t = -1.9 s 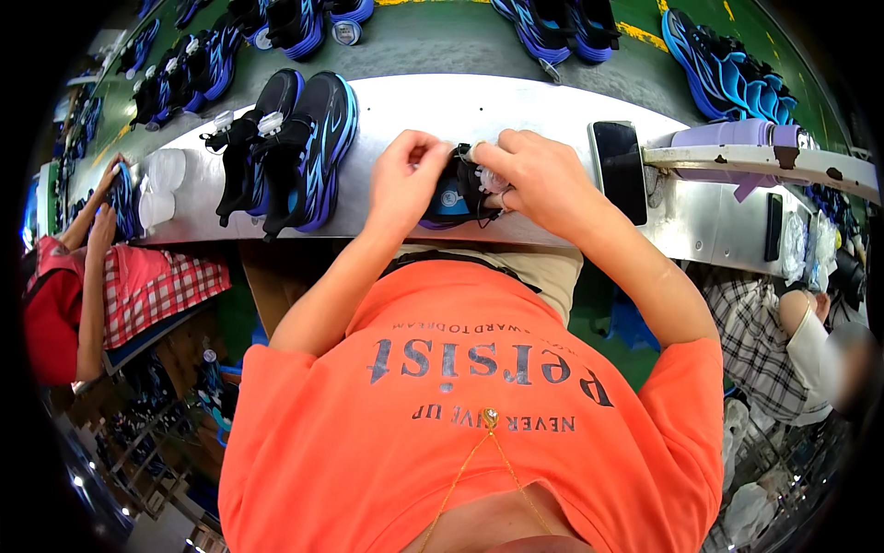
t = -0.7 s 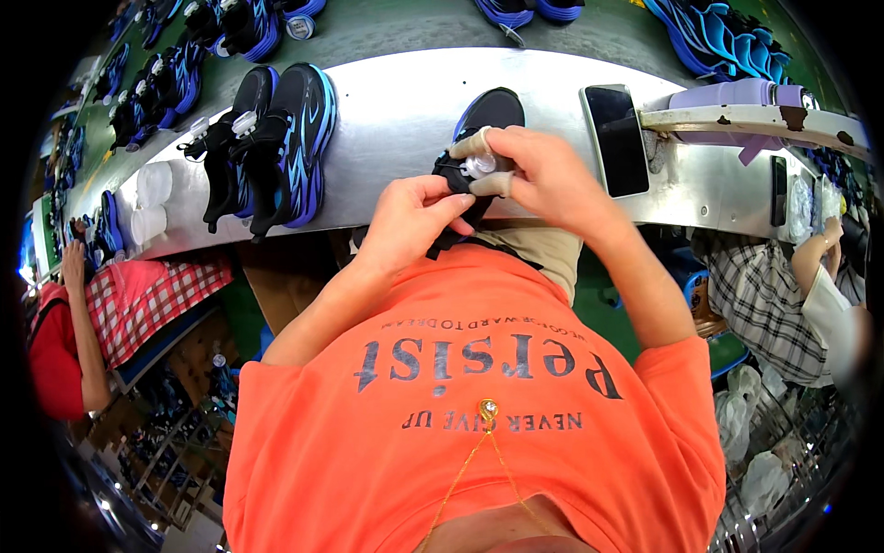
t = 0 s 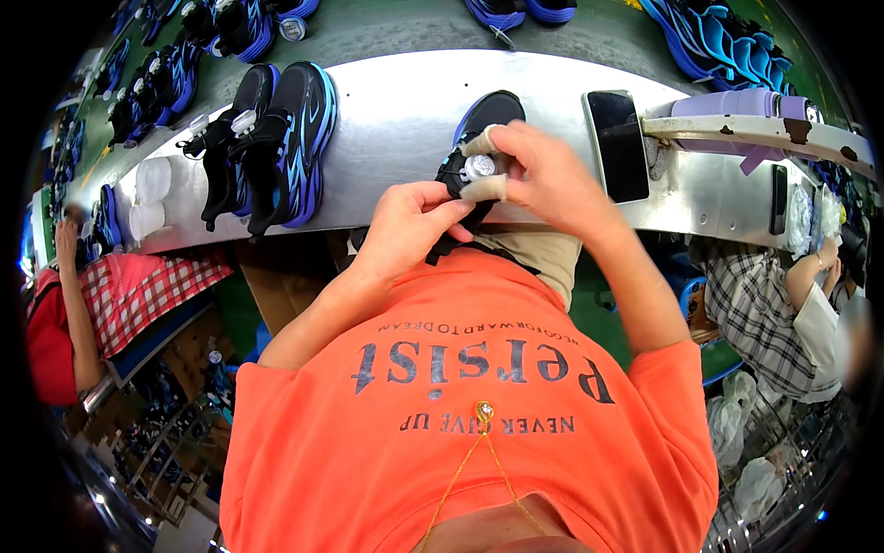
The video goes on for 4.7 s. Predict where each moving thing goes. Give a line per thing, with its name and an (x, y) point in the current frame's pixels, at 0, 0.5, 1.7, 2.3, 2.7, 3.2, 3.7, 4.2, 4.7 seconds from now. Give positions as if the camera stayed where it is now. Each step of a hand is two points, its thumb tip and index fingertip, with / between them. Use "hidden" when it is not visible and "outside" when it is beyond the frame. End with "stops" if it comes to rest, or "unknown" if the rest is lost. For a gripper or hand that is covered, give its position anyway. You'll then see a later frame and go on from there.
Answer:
black and blue sneaker with clear dial: (474, 160) (470, 164) (500, 158) (487, 171) (488, 175) (464, 181) (436, 136) outside outside
black and blue sneaker with clear dial: (495, 12) (495, 12) (495, 12) (495, 12) (495, 12) (495, 12) (495, 12) outside (467, 113)
left hand: (465, 206)/(473, 211) (463, 205)/(472, 208) (493, 178)/(454, 163) (476, 176)/(453, 162) (464, 192)/(483, 159) (458, 190)/(492, 187) (447, 248)/(436, 227) (355, 15)/(350, 11) (430, 148)/(436, 126)
right hand: (481, 184)/(466, 148) (478, 185)/(468, 158) (462, 197)/(468, 149) (463, 202)/(455, 143) (469, 211)/(469, 134) (484, 204)/(480, 142) (424, 5)/outside outside (440, 227)/(420, 200)

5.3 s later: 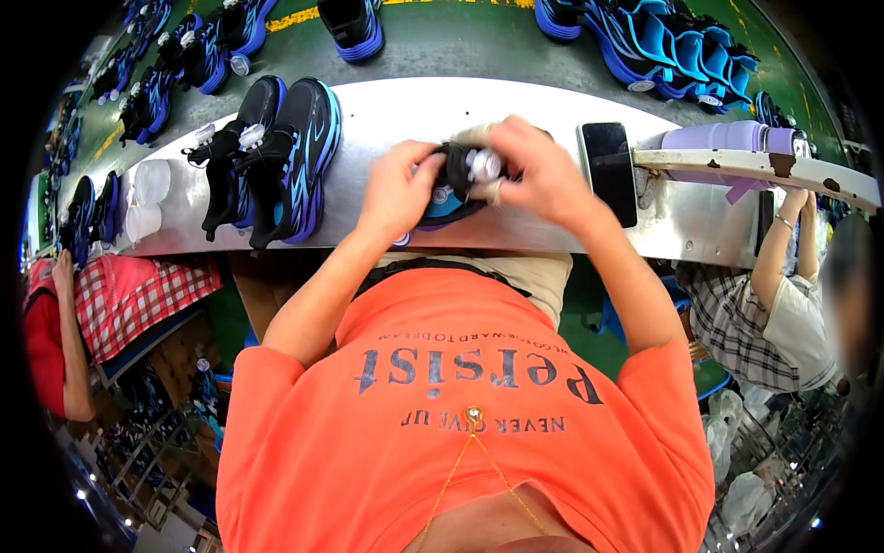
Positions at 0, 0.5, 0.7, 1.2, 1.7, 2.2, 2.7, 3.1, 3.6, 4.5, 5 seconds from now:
black and blue sneaker with clear dial: (467, 180) (471, 176) (476, 175) (496, 176) (498, 174) (492, 170) (493, 172) (494, 172) (492, 172) (480, 179) (388, 45)
left hand: (440, 162)/(443, 155) (455, 196)/(440, 208) (454, 198)/(448, 209) (468, 207)/(466, 221) (475, 216)/(475, 231) (469, 217)/(476, 228) (472, 217)/(480, 230) (480, 216)/(491, 230) (485, 212)/(490, 232) (474, 219)/(483, 235) (398, 104)/(393, 77)
right hand: (487, 188)/(465, 148) (495, 198)/(477, 165) (486, 185)/(484, 153) (484, 197)/(479, 160) (493, 203)/(481, 173) (485, 201)/(478, 170) (481, 201)/(474, 164) (484, 200)/(484, 172) (483, 204)/(476, 183) (480, 208)/(482, 184) (496, 49)/(498, 22)

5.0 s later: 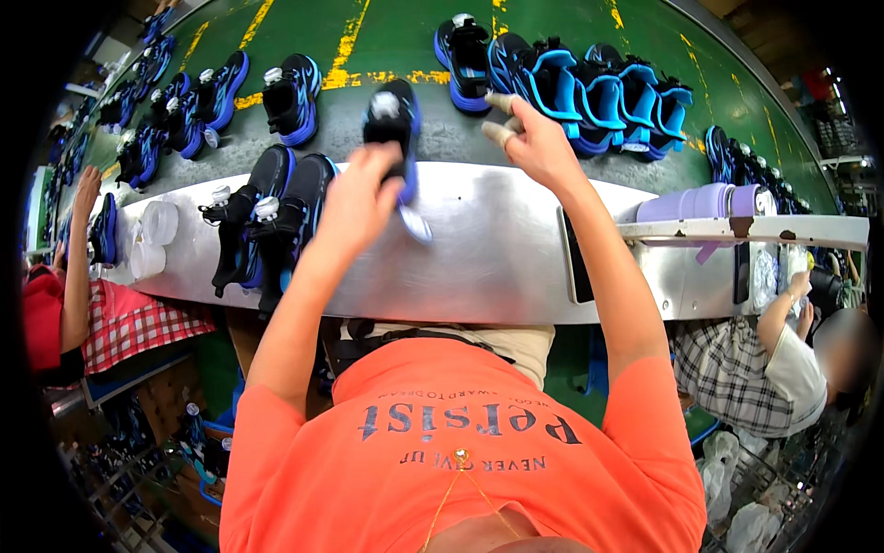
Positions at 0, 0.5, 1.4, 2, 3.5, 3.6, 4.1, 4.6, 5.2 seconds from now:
black and blue sneaker with clear dial: (392, 135) (287, 93) stops
black and blue sneaker with clear dial: (463, 62) (437, 175) (461, 259) (483, 273) (514, 282) (508, 276) (491, 262) (485, 260) (482, 259)
left hand: (398, 184)/(395, 158) (422, 216)/(418, 199) (437, 232)/(435, 227) (465, 275)/(456, 286) (482, 299)/(485, 307) (479, 294)/(482, 303) (467, 291)/(474, 301) (466, 289)/(472, 301) (451, 319)/(451, 303)
right hand: (488, 132)/(491, 104) (438, 244)/(445, 219) (469, 267)/(466, 225) (488, 283)/(478, 244) (490, 296)/(503, 267) (488, 284)/(490, 250) (478, 282)/(474, 252) (470, 276)/(471, 248) (525, 206)/(518, 199)

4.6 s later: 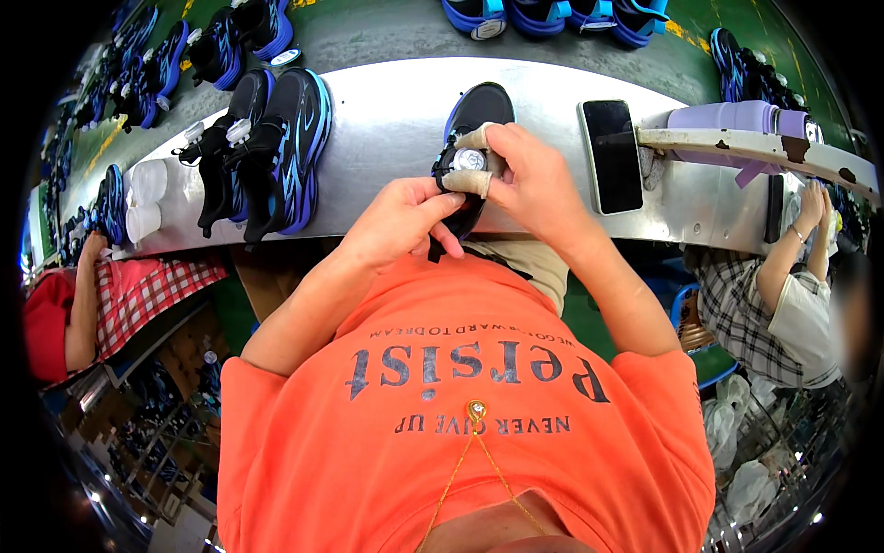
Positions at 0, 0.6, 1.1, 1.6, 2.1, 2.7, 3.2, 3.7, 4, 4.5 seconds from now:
black and blue sneaker with clear dial: (470, 158) (466, 154) (245, 19) stops
black sneaker with light blue collar: (474, 15) (474, 15) (474, 15) (448, 150) (455, 148) (460, 135) (438, 121) (430, 113) (432, 116) (433, 123)
left hand: (461, 195)/(470, 208) (446, 229)/(444, 212) (463, 20)/outside (350, 215)/(398, 197) (428, 140)/(429, 123) (420, 130)/(425, 119) (436, 81)/(437, 89) (423, 33)/(424, 46) (419, 50)/(424, 63) (406, 67)/(420, 66)
right hand: (463, 180)/(463, 148) (526, 100)/(517, 93) (500, 48)/(491, 29) (532, 138)/(484, 99) (493, 164)/(454, 107) (487, 180)/(456, 141) (487, 174)/(456, 132) (475, 165)/(436, 140) (488, 167)/(437, 131) (508, 140)/(478, 113)

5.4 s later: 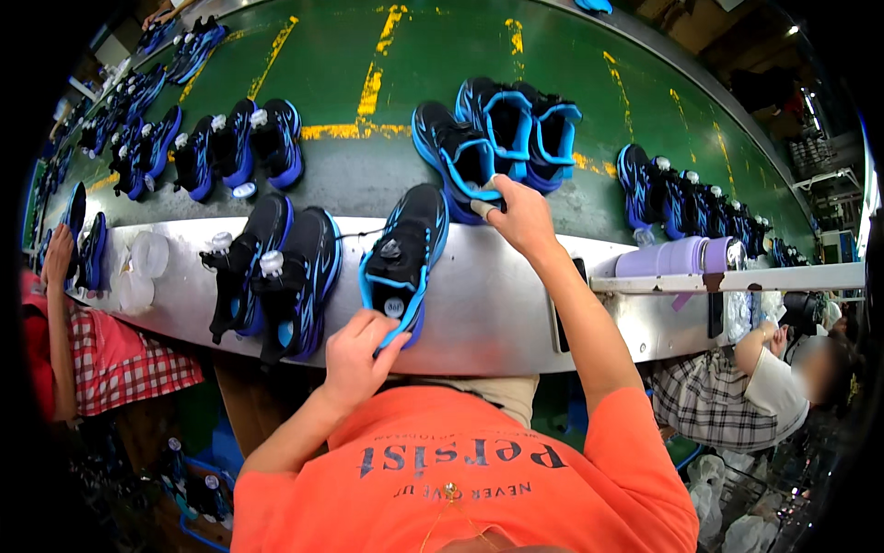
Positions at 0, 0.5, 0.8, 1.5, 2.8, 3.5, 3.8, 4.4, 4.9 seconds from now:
black sneaker with light blue collar: (403, 263) (430, 285) (465, 280) (500, 326) (530, 325) (538, 334) (532, 327) stops
black sneaker with light blue collar: (456, 156) (475, 196) (405, 245) (419, 273) (442, 327) (447, 337) (444, 324) (449, 326) (412, 304)
left hand: (405, 337)/(396, 327) (444, 363)/(437, 354) (462, 377)/(462, 360) (476, 383)/(478, 372) (424, 338)/(451, 305) (444, 349)/(446, 322) (445, 319)/(440, 305) (439, 341)/(451, 329) (494, 362)/(490, 359)
right hand: (476, 201)/(492, 190) (485, 204)/(491, 196) (400, 300)/(413, 278) (517, 326)/(504, 295) (549, 337)/(545, 305) (561, 364)/(564, 320) (538, 347)/(525, 327) (532, 342)/(536, 321) (530, 342)/(533, 317)

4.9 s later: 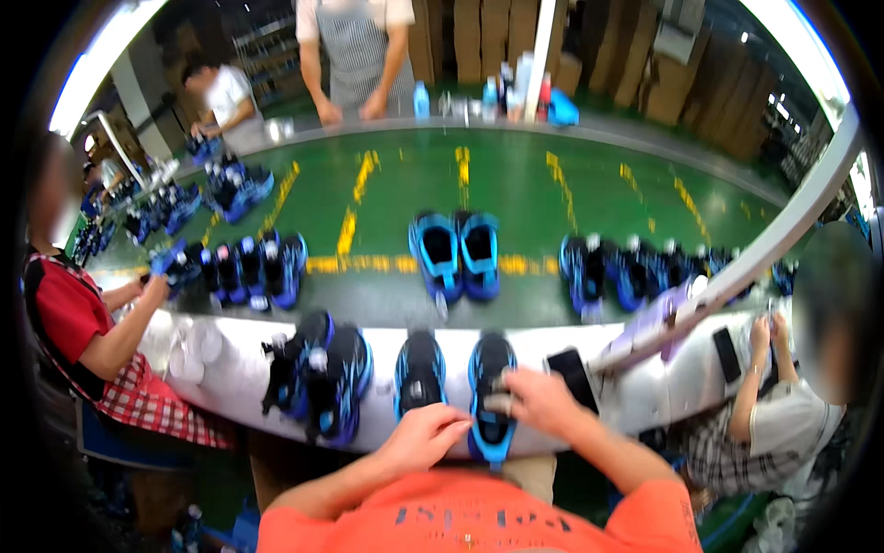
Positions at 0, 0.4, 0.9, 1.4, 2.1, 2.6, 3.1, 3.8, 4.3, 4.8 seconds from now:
black sneaker with light blue collar: (493, 394) (467, 383) (464, 380) (466, 379) (456, 386) stops
black sneaker with light blue collar: (420, 380) (420, 380) (420, 380) (420, 380) (386, 378) stops
left hand: (458, 422)/(458, 422) (466, 409)/(477, 415) (463, 407)/(471, 415) (462, 408)/(472, 416) (379, 399)/(396, 405) (390, 405)/(405, 403) stops
right hand: (493, 408)/(496, 389) (475, 393)/(474, 377) (472, 396)/(462, 376) (471, 398)/(461, 376) (405, 381)/(385, 363) (397, 392)/(386, 373) (394, 393)/(384, 375) stops

